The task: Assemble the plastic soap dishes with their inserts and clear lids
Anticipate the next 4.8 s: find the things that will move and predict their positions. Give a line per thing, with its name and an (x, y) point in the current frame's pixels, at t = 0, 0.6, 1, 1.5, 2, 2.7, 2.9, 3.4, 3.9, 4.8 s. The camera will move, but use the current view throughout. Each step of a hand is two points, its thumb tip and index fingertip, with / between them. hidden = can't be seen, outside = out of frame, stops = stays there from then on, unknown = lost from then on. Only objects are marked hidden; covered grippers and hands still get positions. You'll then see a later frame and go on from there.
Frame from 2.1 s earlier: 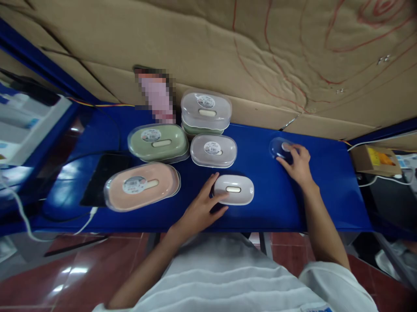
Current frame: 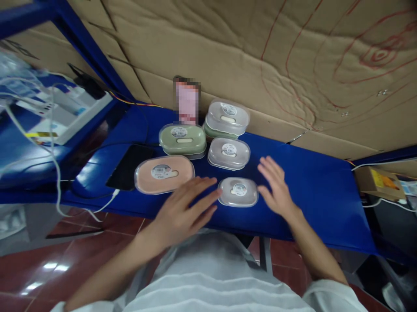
clear lid with sticker: (238, 191) (238, 191) (238, 191) (238, 191) (238, 191) (238, 191) (238, 191) (234, 189) (267, 159) hidden
gray slotted soap dish insert: (238, 193) (238, 193) (238, 193) (238, 193) (238, 193) (238, 193) (238, 193) (238, 193) (238, 193) (266, 164)
clear lid with sticker: (229, 152) (229, 152) (235, 152) (240, 150) (249, 142) stops
gray slotted soap dish insert: (229, 155) (229, 155) (229, 155) (229, 155) (229, 155) (229, 155) (225, 160) (239, 164) (237, 163) (241, 160)
clear lid with sticker: (228, 114) (264, 128) (273, 151) (303, 154) stops
gray slotted soap dish insert: (228, 120) (263, 132) (269, 154) (270, 154) (281, 147) (284, 145) (280, 146) (280, 150) stops
cream soap dish base: hidden (254, 142) (263, 162) (262, 162) (269, 155) (260, 162) stops
left hand: (211, 208)/(224, 192) (219, 136)/(228, 121) (235, 164)/(245, 148) (249, 150)/(255, 146) (242, 166)/(247, 162) (238, 165)/(242, 159) (222, 169)/(231, 160) (239, 157)/(244, 158) (220, 177)/(233, 171) (225, 171)/(227, 170)
right hand: (251, 191)/(251, 167) (263, 143)/(275, 120) (273, 162)/(281, 148) (265, 169)/(266, 156) (271, 166)/(269, 155) (265, 174)/(262, 164) (275, 167)/(274, 152) (240, 210)/(235, 190) (268, 174)/(264, 162) (269, 181)/(263, 174)

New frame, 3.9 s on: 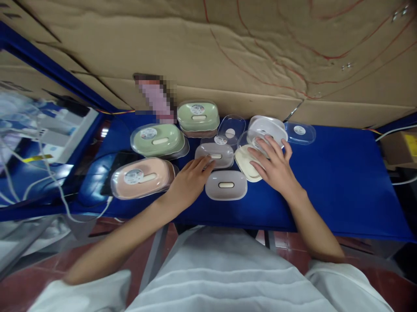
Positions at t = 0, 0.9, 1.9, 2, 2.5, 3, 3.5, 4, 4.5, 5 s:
clear lid with sticker: (253, 146) hidden (279, 180) stops
gray slotted soap dish insert: (226, 185) (244, 153) (251, 161) stops
cream soap dish base: hidden (227, 203) (224, 191) (224, 192) (231, 192) stops
cream soap dish base: hidden (218, 171) (211, 174) stops
clear lid with sticker: (197, 113) (197, 113) (197, 113) (197, 113) (193, 113) (208, 143) (222, 123) stops
green slotted soap dish insert: (197, 117) (197, 117) (197, 117) (197, 117) (196, 118) (208, 166) (209, 164) (251, 115) (268, 110) (268, 110)
cream soap dish base: hidden hidden hidden hidden hidden (204, 182) (199, 182) (209, 163) (301, 136) (293, 160)
left hand: (199, 174)/(216, 165) (205, 166)/(209, 165) (208, 188)/(210, 183) (206, 189)/(210, 184) (203, 201)/(208, 195) (205, 179)/(185, 150) (207, 180)/(188, 146) (213, 174)/(192, 149) (207, 187)/(194, 160) (201, 194)/(204, 187)
right hand: (253, 163)/(247, 150) (251, 171)/(242, 164) (228, 203)/(225, 197) (228, 197)/(223, 192) (199, 125)/(194, 103) (222, 157)/(217, 138) (213, 191)/(199, 166) (247, 137)/(242, 121) (287, 159)/(285, 152) (226, 146)/(221, 126)

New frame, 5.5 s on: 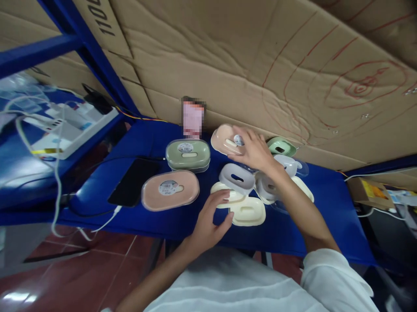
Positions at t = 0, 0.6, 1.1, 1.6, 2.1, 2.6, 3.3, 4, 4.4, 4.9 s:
clear lid with sticker: (229, 140) (244, 151) (210, 145) stops
peach slotted soap dish insert: (227, 142) (233, 189) (229, 186) (229, 151) (229, 139) stops
cream soap dish base: hidden hidden hidden (225, 190) (237, 156) (229, 150) stops
clear lid with sticker: (188, 152) (188, 152) (188, 152) (188, 152) (188, 152) (185, 150) (242, 194) (252, 159) hidden hidden
green slotted soap dish insert: (188, 155) (188, 155) (188, 155) (188, 155) (188, 155) (187, 154) (237, 207) (233, 190) (254, 144) (254, 144)
cream soap dish base: hidden hidden hidden hidden hidden hidden hidden (228, 207) (232, 193) (231, 179)
left hand: (231, 213)/(233, 196) (240, 201)/(213, 174) (233, 196)/(212, 171) (230, 202)/(209, 176) (234, 215)/(216, 179) (171, 210)/(152, 196) (238, 233)/(221, 181) (236, 207)/(214, 172) (234, 206)/(212, 174) (230, 201)/(216, 171)
right hand: (230, 155)/(231, 128) (243, 166)/(246, 140) (237, 207)/(224, 182) (231, 158)/(228, 150) (242, 177)/(237, 165) (202, 171)/(191, 146) (262, 232)/(248, 188) (244, 215)/(231, 190) (255, 156)/(251, 148) (236, 198)/(226, 184)

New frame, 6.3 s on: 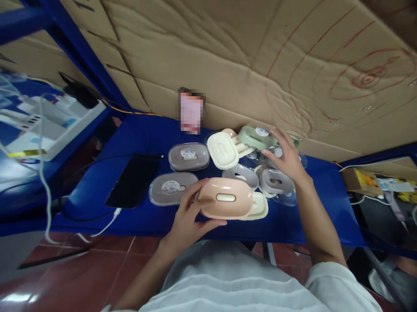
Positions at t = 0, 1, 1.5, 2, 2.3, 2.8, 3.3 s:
peach slotted soap dish insert: (225, 198) (265, 185) (323, 194) stops
cream soap dish base: hidden (263, 199) (257, 177) stops
clear lid with sticker: (173, 187) (173, 187) (173, 187) (180, 190) (186, 190) (191, 196) (191, 198)
gray slotted soap dish insert: (175, 190) (175, 190) (175, 190) (183, 193) (192, 194) (195, 201) (197, 203)
left hand: (224, 218)/(214, 202) (252, 203)/(255, 181) (250, 192)/(255, 181) (184, 205)/(179, 184) (189, 205)/(179, 183) (192, 199)/(186, 189) (192, 201)/(189, 189)
right hand: (262, 153)/(268, 130) (276, 203)/(272, 193) (321, 197)/(324, 196) (255, 217)/(252, 205) (197, 235)/(188, 225) (203, 218)/(196, 209) (200, 228)/(187, 219)

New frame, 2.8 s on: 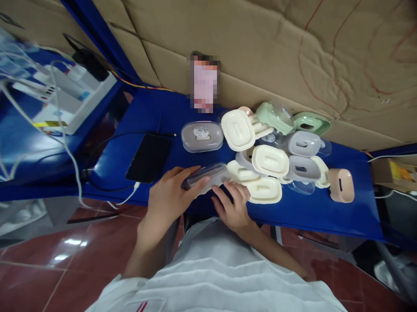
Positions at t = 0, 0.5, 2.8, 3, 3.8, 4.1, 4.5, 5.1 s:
clear lid with sticker: (205, 175) (204, 177) (213, 168) stops
gray slotted soap dish insert: (208, 180) (210, 183) (350, 158) stops
cream soap dish base: hidden (200, 207) (333, 151) stops
clear lid with sticker: (202, 134) (202, 134) (191, 121) (194, 121) (219, 142) (219, 136) (184, 116) (181, 117)
gray slotted soap dish insert: (203, 137) (203, 137) (197, 124) (200, 123) (230, 147) (231, 143) (213, 124) (196, 125)
cream soap dish base: hidden hidden hidden hidden (237, 160) (238, 158) (219, 145) (219, 149)
left hand: (206, 178)/(199, 168) (207, 180)/(202, 168) (203, 134)/(183, 114) (204, 134)/(188, 115) (216, 162)/(215, 129) (217, 157)/(215, 124) (195, 129)/(183, 109) (194, 129)/(171, 110)
right hand: (215, 197)/(210, 188) (213, 205)/(200, 197) unknown

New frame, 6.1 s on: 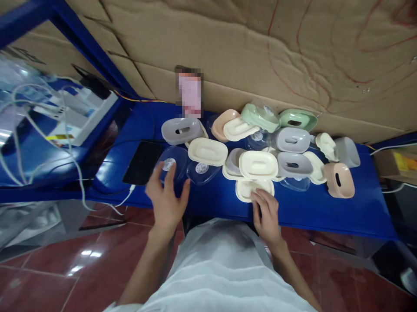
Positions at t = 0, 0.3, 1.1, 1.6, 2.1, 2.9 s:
cream soap dish base: (255, 189) (249, 196) (264, 206) (263, 201) (261, 209) (256, 218)
gray slotted soap dish insert: (233, 161) (233, 161) (233, 161) (233, 161) (268, 193) (258, 202)
cream soap dish base: (259, 165) (259, 165) (225, 194) (219, 199) stops
left hand: (191, 181)/(178, 162) (237, 214)/(242, 205) (213, 210)/(214, 208) (209, 217)/(218, 218) (246, 215)/(249, 212) (244, 219)/(252, 216)
right hand: (254, 207)/(247, 200) (263, 201)/(260, 188) (266, 221)/(262, 215) (259, 205)/(260, 192) (279, 213)/(275, 203) (287, 209)/(290, 194)

